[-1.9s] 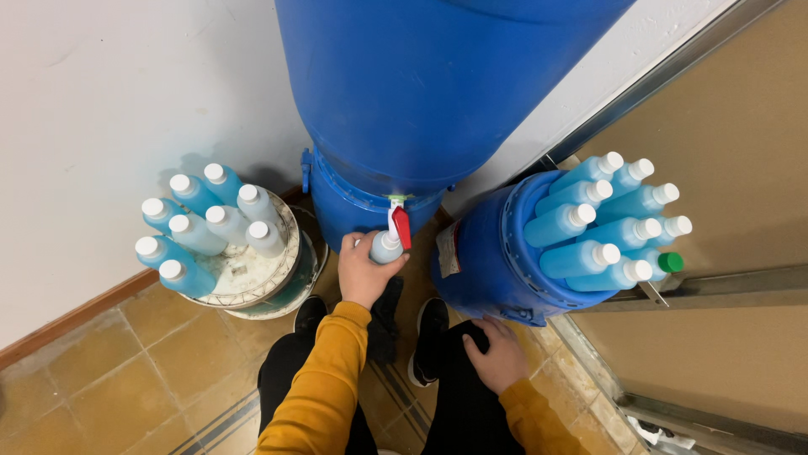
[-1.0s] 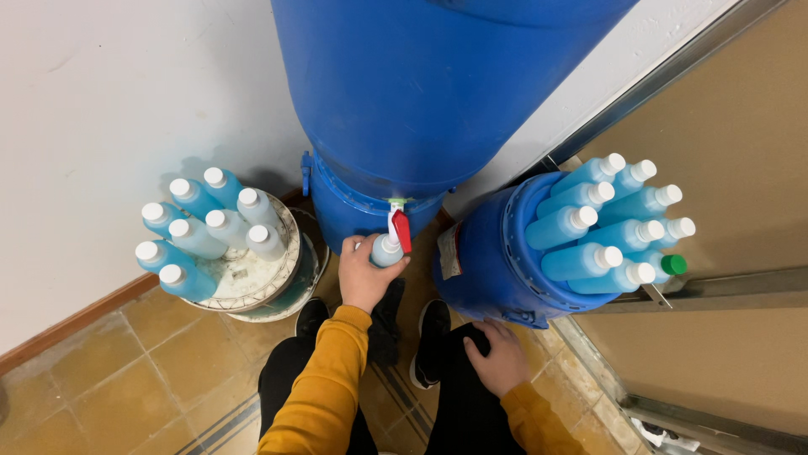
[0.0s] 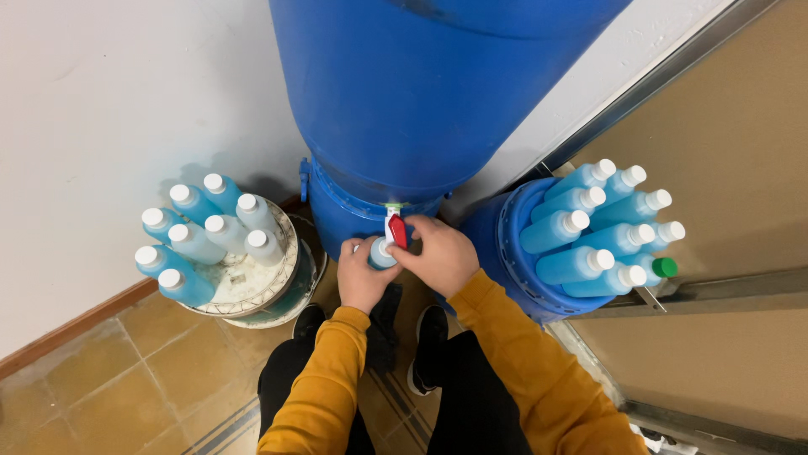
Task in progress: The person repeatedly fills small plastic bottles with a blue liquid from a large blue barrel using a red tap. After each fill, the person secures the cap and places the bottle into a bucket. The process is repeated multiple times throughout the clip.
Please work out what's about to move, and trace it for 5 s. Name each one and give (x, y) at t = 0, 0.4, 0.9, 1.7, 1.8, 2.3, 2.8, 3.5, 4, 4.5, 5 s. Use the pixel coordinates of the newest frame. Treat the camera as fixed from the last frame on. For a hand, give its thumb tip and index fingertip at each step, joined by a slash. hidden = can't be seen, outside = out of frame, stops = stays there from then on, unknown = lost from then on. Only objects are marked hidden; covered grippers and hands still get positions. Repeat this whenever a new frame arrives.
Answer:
small plastic bottle: (381, 253) (382, 253) (386, 255) (389, 269) (389, 283) (467, 414) (509, 437) (500, 442) (485, 449) (476, 453) (477, 450)
white bottle cap: hidden hidden hidden hidden hidden (437, 426) outside outside outside outside outside
left hand: (402, 263)/(379, 241) (402, 263)/(380, 240) (405, 265)/(380, 240) (409, 283)/(386, 257) (412, 296)/(390, 268) outside/(465, 374) outside outside outside outside outside
right hand: (391, 247)/(406, 223) (395, 247)/(410, 233) (414, 229)/(401, 211) (458, 334)/(456, 307) (456, 339)/(454, 311) (420, 432)/(449, 357) (451, 452)/(492, 373) outside/(485, 396) outside/(480, 405) outside/(480, 415) outside/(480, 419)

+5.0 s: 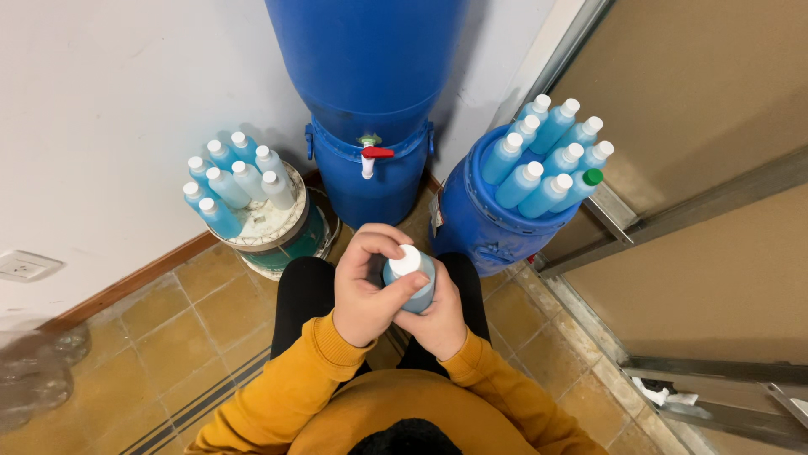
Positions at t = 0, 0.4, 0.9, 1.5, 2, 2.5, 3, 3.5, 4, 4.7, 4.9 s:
small plastic bottle: (410, 281) (415, 288) (414, 279) (441, 260) (446, 264) (444, 270) (436, 274) (436, 283) (414, 323) (410, 291) (405, 328)
white bottle cap: (404, 260) (416, 272) (407, 257) (442, 239) (446, 242) (447, 253) (437, 255) (442, 265) (417, 306) (394, 258) (386, 303)
left hand: (426, 273)/(401, 259) (427, 280)/(431, 252) (442, 270)/(423, 238) (461, 256)/(459, 219) (455, 261)/(455, 197) (451, 271)/(461, 230) (455, 275)/(447, 236) (438, 280)/(447, 232) (433, 337)/(449, 239) (423, 262)/(382, 268) (409, 294)/(368, 301)
right hand: (383, 305)/(413, 260) (386, 306)/(415, 264) (388, 298)/(420, 255) (403, 273)/(435, 237) (407, 279)/(438, 242) (406, 284)/(441, 250) (401, 288)/(439, 249) (397, 295)/(432, 255) (384, 352)/(393, 293) (387, 327)/(404, 280) (387, 355)/(389, 313)

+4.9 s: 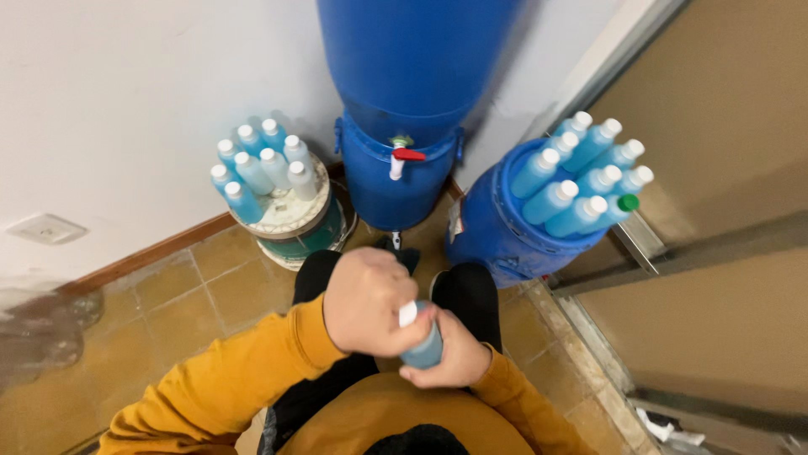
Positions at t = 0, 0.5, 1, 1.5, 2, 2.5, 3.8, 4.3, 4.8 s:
small plastic bottle: (420, 339) (375, 301) (385, 282) (388, 289) (372, 291) (367, 320) (259, 179) stops
white bottle cap: (409, 315) (378, 285) (405, 271) (409, 282) (392, 281) (371, 299) hidden hidden (250, 162)
small plastic bottle: (255, 174) (255, 174) (255, 174) (238, 156) (406, 372) (414, 361) (419, 314) (429, 316) (435, 298)
white bottle cap: (242, 158) (242, 158) hidden hidden hidden (443, 377) (448, 334) (457, 330) (443, 310)
left hand: (434, 309)/(391, 309) (286, 198)/(276, 199) (253, 168)/(248, 158) (230, 147)/(223, 139) (396, 361)/(411, 353) (363, 310)/(363, 286) (259, 175)/(248, 171) (266, 172)/(254, 153) (417, 329)/(434, 336)
right hand: (400, 364)/(406, 321) (364, 329)/(355, 292) (366, 293)/(372, 268) (371, 301)/(376, 273) (361, 301)/(357, 274) (371, 342)/(358, 306) (399, 271)/(369, 290) (425, 304)/(393, 292) (412, 358)/(408, 342)

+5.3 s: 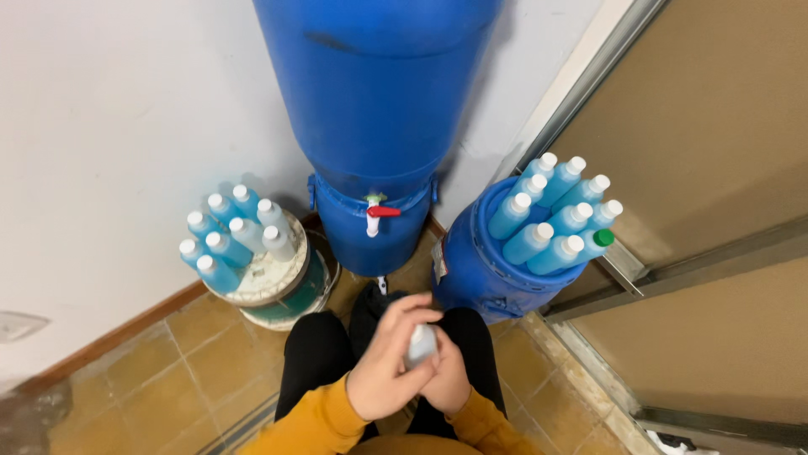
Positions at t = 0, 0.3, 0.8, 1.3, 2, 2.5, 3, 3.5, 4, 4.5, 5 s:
small plastic bottle: (420, 349) (415, 358) (395, 330) (376, 268) (377, 245) stops
left hand: (423, 354)/(433, 336) (433, 351)/(438, 316) (405, 342)/(390, 302) (392, 283)/(373, 269) (393, 254)/(371, 239) stops
right hand: (392, 359)/(400, 330) (401, 379)/(403, 344) (388, 356)/(403, 311) (392, 258)/(402, 218) (368, 213)/(392, 222) (368, 206)/(384, 237) (438, 307)/(444, 297) (453, 337)/(461, 312) (453, 336)/(459, 313) (450, 333)/(457, 311) (447, 332)/(453, 310)

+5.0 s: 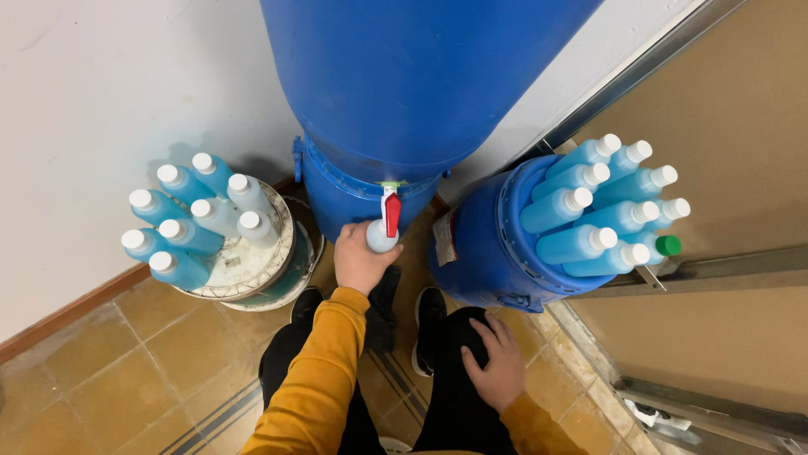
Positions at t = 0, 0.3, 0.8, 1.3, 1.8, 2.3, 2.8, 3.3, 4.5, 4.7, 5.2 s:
right hand: (465, 347)/(471, 319) (465, 347)/(471, 319) (465, 347)/(471, 319) (466, 347)/(471, 319) (465, 347)/(472, 319) (466, 347)/(472, 319) (465, 347)/(472, 319) (466, 340)/(472, 314) (410, 216)/(405, 199) (411, 212)/(400, 193) (433, 268)/(444, 214)

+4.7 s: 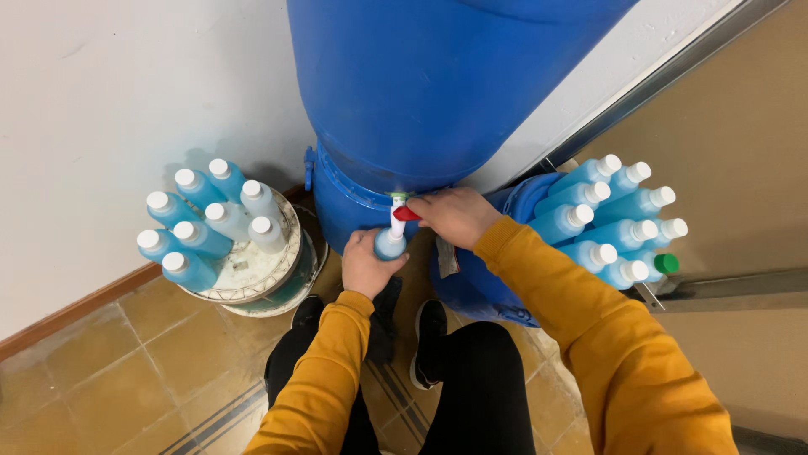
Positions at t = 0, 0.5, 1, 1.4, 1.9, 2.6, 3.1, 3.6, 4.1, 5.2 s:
small plastic bottle: (389, 244) (386, 247) (400, 300) (460, 406) (465, 434) (461, 441) outside (433, 440) (266, 309) (230, 271)
white bottle cap: hidden hidden hidden hidden outside outside outside outside (247, 303) hidden
left hand: (406, 256)/(382, 232) (405, 260)/(381, 236) (426, 323)/(402, 289) outside/(485, 400) outside outside outside outside (273, 306)/(250, 307) (230, 213)/(211, 203)
right hand: (420, 221)/(410, 203) (439, 277)/(451, 225) (458, 363)/(466, 316) (422, 452)/(467, 349) outside/(468, 403) outside/(466, 425) outside/(439, 433) outside/(418, 419) (444, 397)/(469, 345) (457, 375)/(467, 350)

